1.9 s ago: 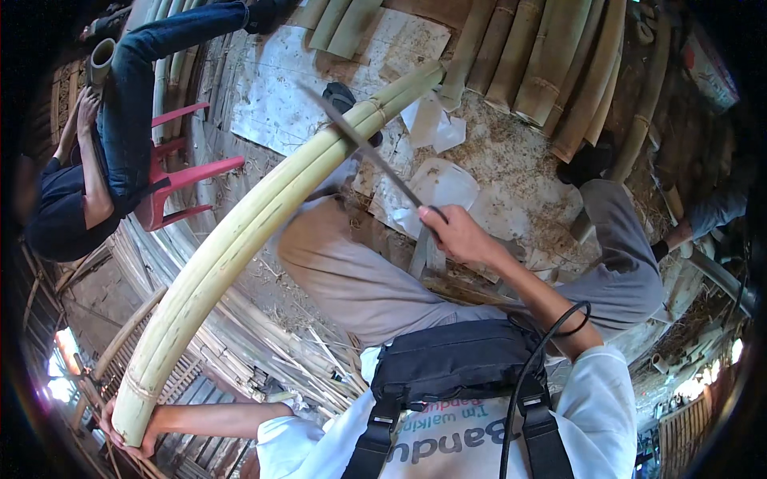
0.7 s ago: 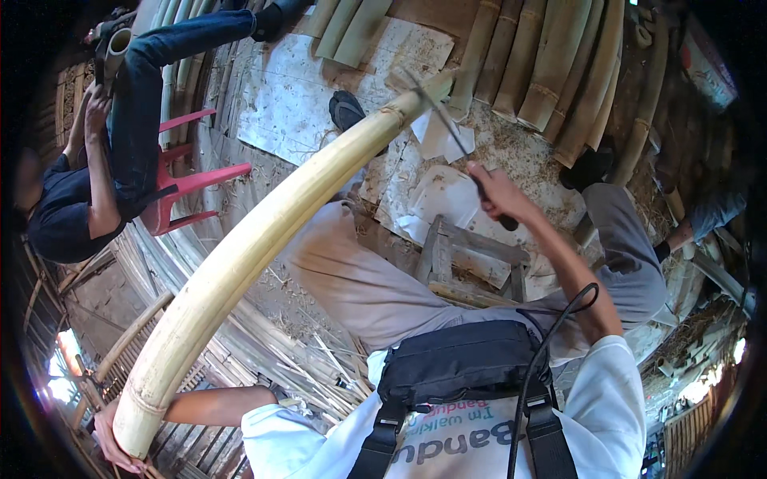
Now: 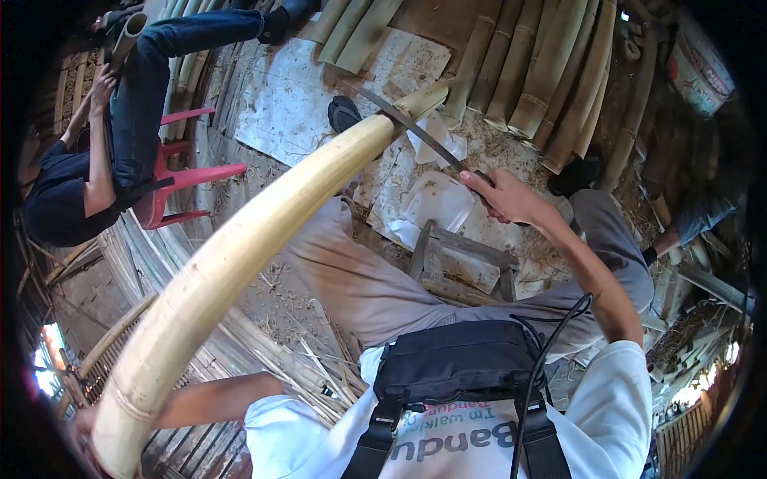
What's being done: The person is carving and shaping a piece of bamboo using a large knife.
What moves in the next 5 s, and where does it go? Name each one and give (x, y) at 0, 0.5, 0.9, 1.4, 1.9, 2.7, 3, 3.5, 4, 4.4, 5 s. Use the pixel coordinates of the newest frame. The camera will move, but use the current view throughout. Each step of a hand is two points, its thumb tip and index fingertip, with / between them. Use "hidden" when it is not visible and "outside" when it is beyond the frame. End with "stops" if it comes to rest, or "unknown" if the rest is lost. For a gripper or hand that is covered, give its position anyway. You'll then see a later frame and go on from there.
large knife with black handle: (425, 138) (417, 142) (425, 154) (407, 128) (393, 120) (377, 141) (384, 146) (377, 145) (382, 153) (368, 146) (422, 138)
pale shaved bamboo pole: (252, 234) (235, 214) (238, 196) (229, 183) (228, 189) (236, 184) (230, 180) (234, 187) (254, 194) (249, 205) (248, 209)
right hand: (465, 176)/(494, 207) (452, 203)/(472, 212) (447, 189)/(448, 211) (429, 165)/(448, 200) (411, 156)/(433, 191) (417, 186)/(434, 213) (414, 194)/(424, 216) (415, 194)/(431, 221) (421, 187)/(445, 214) (417, 197)/(445, 217) (438, 165)/(451, 195)

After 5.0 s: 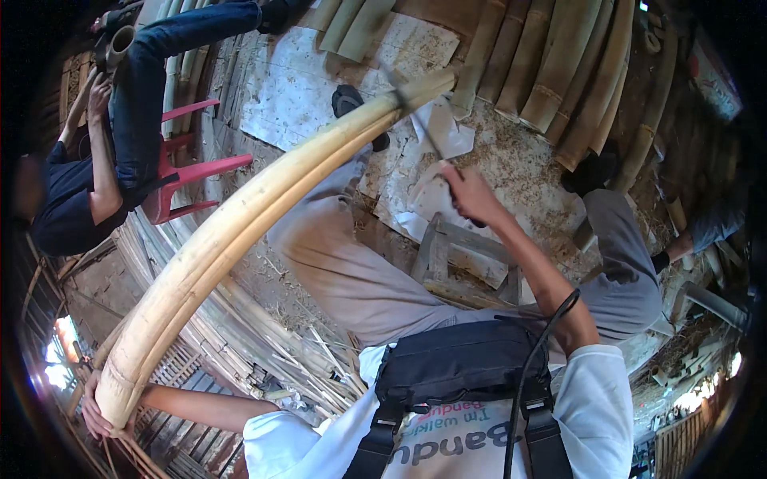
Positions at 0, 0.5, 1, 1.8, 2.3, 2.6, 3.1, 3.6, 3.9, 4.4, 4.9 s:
large knife with black handle: (425, 134) (449, 135) (446, 130) (392, 146) (421, 133) (495, 171) (522, 219) (543, 208) (533, 217) (540, 222) (532, 218)
pale shaved bamboo pole: (248, 210) (253, 207) (251, 181) (233, 172) (228, 175) (216, 196) (88, 317) hidden hidden outside hidden
left hand: (115, 436)/(100, 428) (113, 430)/(99, 424) (93, 407)/(83, 400) (66, 359)/(65, 346) (68, 353)/(69, 340) (79, 379)/(74, 357) unknown
right hand: (442, 163)/(455, 194) (454, 160)/(466, 195) (447, 158)/(450, 191) (407, 177)/(422, 204) (427, 169)/(438, 202) (496, 197)/(498, 229) (522, 233)/(519, 257) (531, 220)/(520, 240) (526, 223)/(516, 240) (532, 227)/(519, 247) (521, 228)/(512, 249)

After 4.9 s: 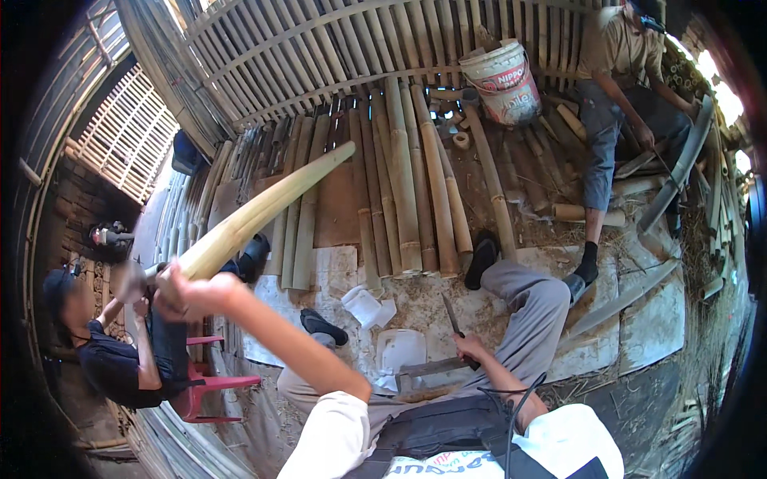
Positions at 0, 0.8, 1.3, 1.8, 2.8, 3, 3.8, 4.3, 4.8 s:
large knife with black handle: (454, 323) (455, 331) (454, 332) (451, 325) (469, 326) (465, 324) (452, 320) (465, 327) (475, 335)
pale shaved bamboo pole: (264, 207) (363, 204) stops
tan bamboo pole with rough node: (307, 210) (307, 210) (307, 210) (307, 210) (307, 210) (299, 215) (318, 210) (298, 207) (234, 296)
left hand: (168, 258)/(155, 285) (361, 280)/(365, 279) (341, 339)/(341, 336) (298, 372)/(299, 367) (316, 302)/(296, 295) (315, 290)/(296, 283) (333, 289)/(321, 291) (311, 283)/(289, 277) (192, 370)/(176, 334)
right hand: (451, 335)/(458, 352) (462, 343)/(471, 358) (460, 355)/(471, 359) (465, 345)/(479, 340) (484, 341)/(499, 340) (480, 338)/(492, 339) (465, 335)/(479, 335) (480, 339)/(492, 338) (472, 341)/(489, 339)

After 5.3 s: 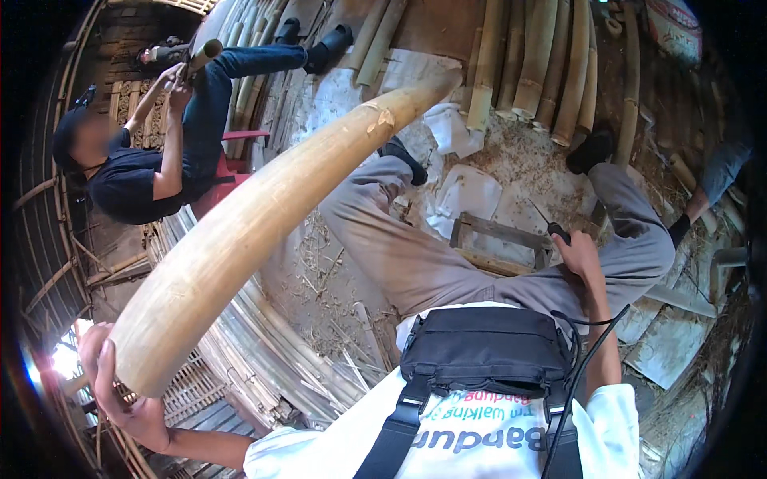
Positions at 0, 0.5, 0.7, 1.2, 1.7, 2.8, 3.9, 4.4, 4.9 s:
large knife with black handle: (548, 223) (548, 223) (545, 221) (549, 221) (550, 222) (411, 173) (403, 180) (471, 186) (509, 210)
tan bamboo pole with rough node: (288, 192) (267, 157) (269, 156) (283, 175) (283, 178) (302, 203) (309, 197) (343, 189) (351, 192)
left hand: (148, 366)/(101, 335) (117, 318)/(96, 285) (94, 314)/(88, 292) (104, 336)/(71, 307) (108, 305)/(102, 287) (132, 385)/(107, 361) (165, 377)/(139, 354) (217, 363)/(214, 345) (224, 366)/(212, 366)
right hand: (556, 237)/(569, 243) (559, 238)/(569, 244) (560, 238)/(563, 245) (564, 237)/(569, 247) (557, 234)/(572, 249) (453, 231)/(478, 254) (463, 207)/(476, 252) (503, 203)/(507, 243) (529, 223)/(531, 256)

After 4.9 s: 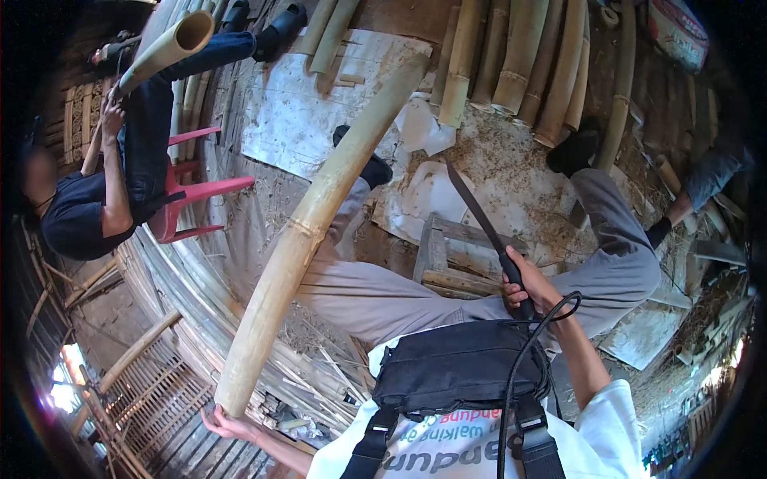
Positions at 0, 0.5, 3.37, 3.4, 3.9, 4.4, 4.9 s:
large knife with black handle: (488, 230) (511, 222) outside outside outside (544, 288) (529, 282)
tan bamboo pole with rough node: (309, 225) (357, 183) (176, 112) (181, 117) (80, 281) hidden hidden
left hand: (213, 406)/(201, 407) (370, 128)/(361, 108) unknown
right hand: (509, 246)/(510, 280) (531, 245)/(520, 275) outside outside outside (529, 388)/(544, 360) (526, 368)/(546, 358)

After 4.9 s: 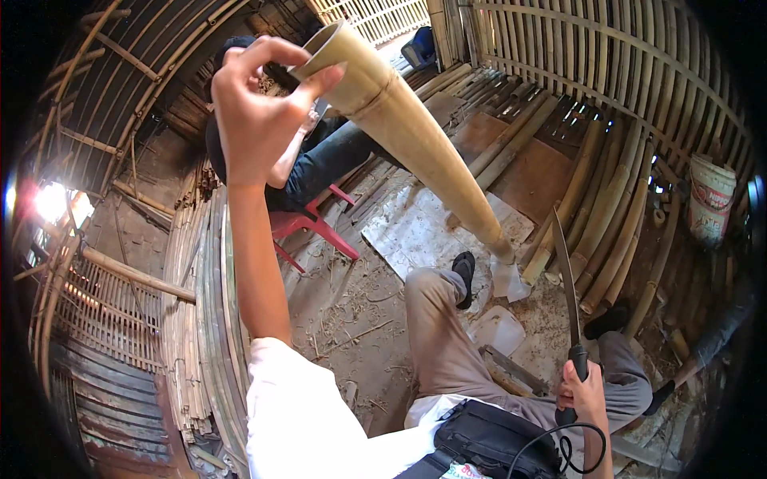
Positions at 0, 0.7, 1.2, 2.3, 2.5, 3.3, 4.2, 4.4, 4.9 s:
large knife with black handle: (570, 305) (556, 295) (522, 322) (515, 296) (530, 326) (491, 276) (519, 270) (503, 272) (512, 284)
tan bamboo pole with rough node: (419, 144) (416, 175) (345, 246) (406, 270) (397, 275) (413, 275) (383, 244) (378, 245) (397, 265)
left hand: (329, 78)/(302, 72) (345, 52)/(320, 78) (256, 209)/(240, 232) (259, 320)/(254, 323) (270, 319)/(267, 324) (265, 327)/(266, 339) (212, 261)/(215, 240) (210, 248)/(208, 233) (218, 288)/(217, 275)
right hand: (564, 362)/(572, 378) (568, 355)/(563, 378) (539, 359)/(539, 383) (515, 300)/(517, 320) (532, 329)/(530, 351) (517, 319)/(527, 345) (534, 296)/(545, 328) (521, 309)/(536, 336) (520, 312)/(521, 340)

